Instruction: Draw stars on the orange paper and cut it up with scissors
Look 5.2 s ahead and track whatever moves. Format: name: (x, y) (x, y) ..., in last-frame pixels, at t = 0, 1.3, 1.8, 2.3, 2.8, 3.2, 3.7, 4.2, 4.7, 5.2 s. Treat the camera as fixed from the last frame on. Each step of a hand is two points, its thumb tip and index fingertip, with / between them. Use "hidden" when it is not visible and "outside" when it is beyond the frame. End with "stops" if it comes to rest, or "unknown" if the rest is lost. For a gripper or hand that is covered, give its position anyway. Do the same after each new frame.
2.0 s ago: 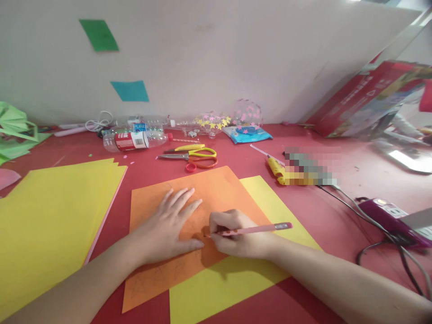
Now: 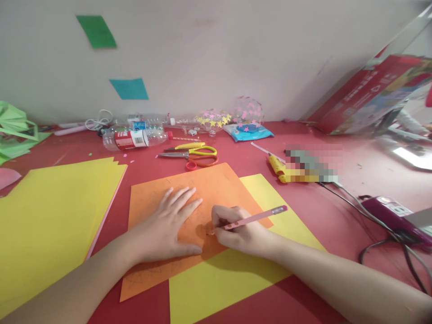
pink pencil: (248, 221) (248, 223) (248, 229) (252, 225) (255, 226) (254, 233) (252, 235) (255, 198) (248, 200) (248, 185)
orange paper sheet: (191, 222) (191, 222) (191, 222) (191, 222) (191, 222) (191, 222) (191, 222) (199, 227) (209, 248) (217, 260)
right hand: (222, 234)/(226, 232) (223, 242)/(229, 238) (218, 242)/(224, 241) (224, 238)/(229, 235) (226, 237)/(230, 233) (223, 243)/(229, 241) (223, 245)/(227, 243) (229, 186)/(224, 184) (223, 190)/(221, 198) (229, 191)/(228, 192)

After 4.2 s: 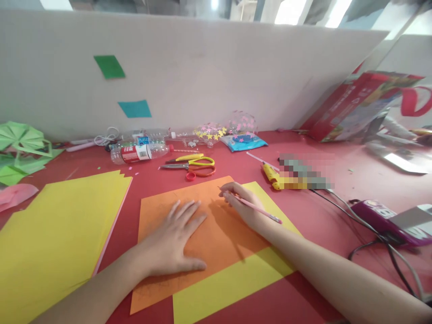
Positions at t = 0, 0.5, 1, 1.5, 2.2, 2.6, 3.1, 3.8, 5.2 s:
pink pencil: (250, 205) (244, 207) (243, 193) (245, 193) stops
orange paper sheet: (198, 233) (208, 250) (215, 262) stops
left hand: (208, 270)/(207, 216) (218, 253)/(212, 213) (215, 219)/(213, 209) (201, 209)/(210, 209) (204, 216)/(214, 211) stops
right hand: (226, 194)/(222, 193) (221, 199)/(220, 206) (226, 199)/(225, 200) (228, 202)/(227, 200) (228, 204)/(230, 203) stops

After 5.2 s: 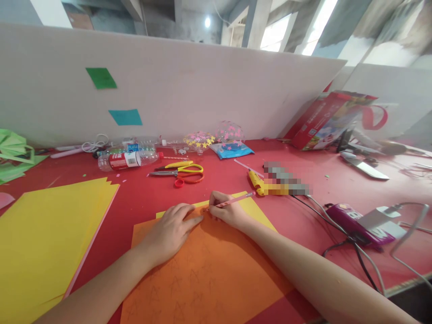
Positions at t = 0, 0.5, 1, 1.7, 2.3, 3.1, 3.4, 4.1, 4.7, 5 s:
orange paper sheet: (200, 268) (200, 268) (200, 268) (200, 268) (200, 268) (193, 256) stops
left hand: (190, 225)/(202, 219) (189, 225)/(201, 219) (190, 225)/(202, 219) (191, 225)/(202, 219) (191, 226)/(203, 219) (194, 227)/(195, 210) stops

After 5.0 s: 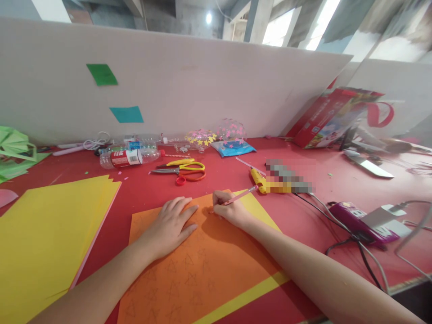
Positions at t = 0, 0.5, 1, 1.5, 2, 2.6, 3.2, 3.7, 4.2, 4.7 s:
pink pencil: (235, 199) (235, 203) (231, 208) (234, 207) (236, 206) (234, 212) (237, 204) stops
right hand: (217, 210)/(221, 209) (216, 212)/(219, 211) (214, 213)/(215, 213) (215, 212)/(219, 211) (217, 210)/(221, 209) (215, 217)/(216, 217) (213, 209)/(215, 208) (215, 217)/(217, 217) stops

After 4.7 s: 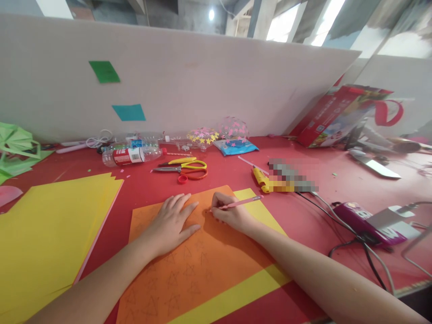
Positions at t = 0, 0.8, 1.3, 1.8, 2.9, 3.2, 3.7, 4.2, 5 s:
pink pencil: (236, 203) (237, 200) (235, 206) (233, 208) (238, 208) (238, 211) (237, 213) (240, 199) (235, 212)
right hand: (216, 212)/(218, 212) (219, 214)/(223, 212) (217, 216)/(219, 215) (214, 216)/(215, 216) (218, 215)/(221, 213) (217, 219)/(220, 217) (216, 221)/(218, 219) (216, 205)/(220, 207) (215, 224)/(216, 223)

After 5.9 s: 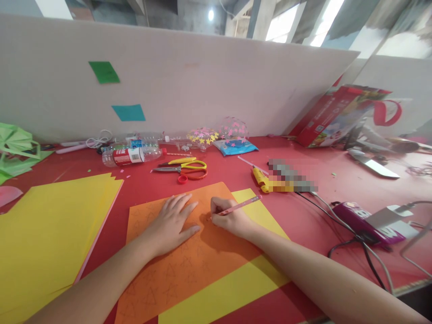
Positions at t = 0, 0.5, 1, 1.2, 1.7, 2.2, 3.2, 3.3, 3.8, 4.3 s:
pink pencil: (235, 208) (236, 206) (236, 212) (234, 214) (236, 214) (238, 211) (238, 209) (241, 201) (233, 213) (233, 211)
right hand: (216, 218)/(218, 217) (217, 220)/(220, 219) (214, 222)/(216, 221) (211, 223)/(214, 222) (214, 220)/(217, 219) (216, 219)/(220, 217) (212, 216)/(216, 218) (213, 209)/(217, 213) (213, 226)/(213, 226) (212, 223)/(213, 223)

